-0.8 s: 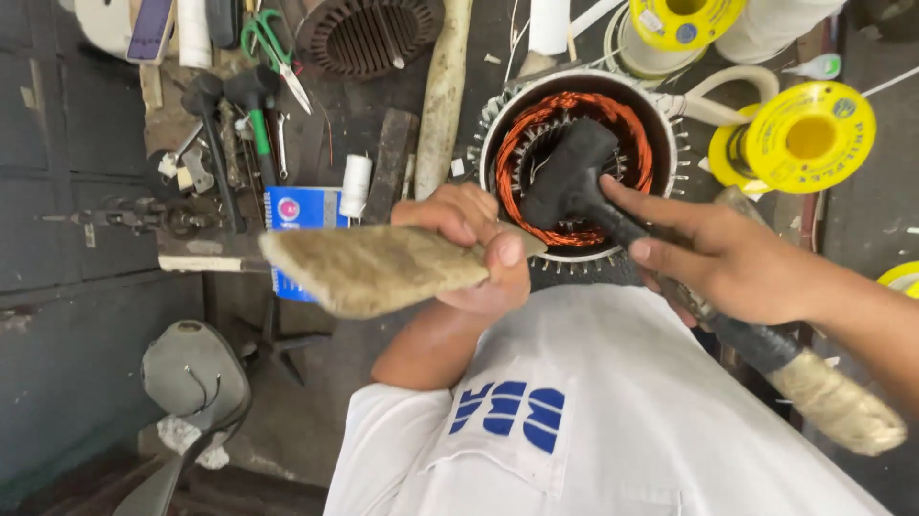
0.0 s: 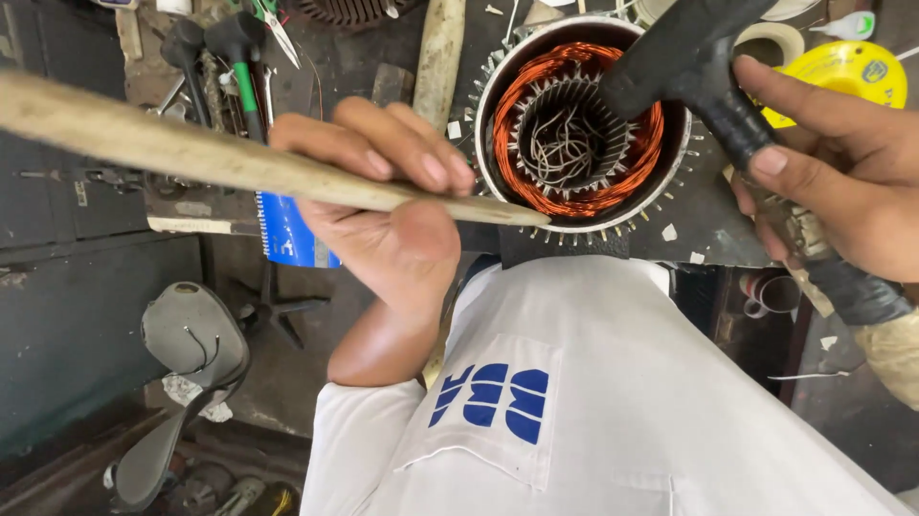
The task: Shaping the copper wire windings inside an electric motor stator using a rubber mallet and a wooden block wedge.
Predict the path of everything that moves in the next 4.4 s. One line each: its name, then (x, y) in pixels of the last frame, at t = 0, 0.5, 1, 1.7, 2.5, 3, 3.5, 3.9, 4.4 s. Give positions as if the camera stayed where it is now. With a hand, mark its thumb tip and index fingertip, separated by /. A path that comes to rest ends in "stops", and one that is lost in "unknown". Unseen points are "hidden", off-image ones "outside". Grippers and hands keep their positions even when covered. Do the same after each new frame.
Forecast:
black rubber mallet with taped handle: (783, 193) (774, 200) (717, 242) (719, 223) (705, 264) (767, 266) (756, 289) (769, 234) hidden
flat wooden wedge: (251, 165) (360, 362) (393, 367) (349, 253) (453, 208) (397, 282) (378, 188) (306, 107) (394, 172)
left hand: (443, 244)/(376, 174) (519, 311)/(447, 284) (539, 330)/(458, 292) (484, 236)/(446, 216) (559, 175)/(484, 170) (541, 242)/(486, 243) (501, 191)/(454, 203) (315, 87)/(287, 77) (444, 94)/(454, 70)
right hand: (764, 163)/(743, 61) (731, 159)/(704, 64) (678, 193)/(624, 148) (674, 217)/(614, 158) (679, 223)/(668, 133) (709, 200)/(682, 106) (690, 274)/(647, 188) (754, 232)/(800, 190) (666, 217)/(678, 198)

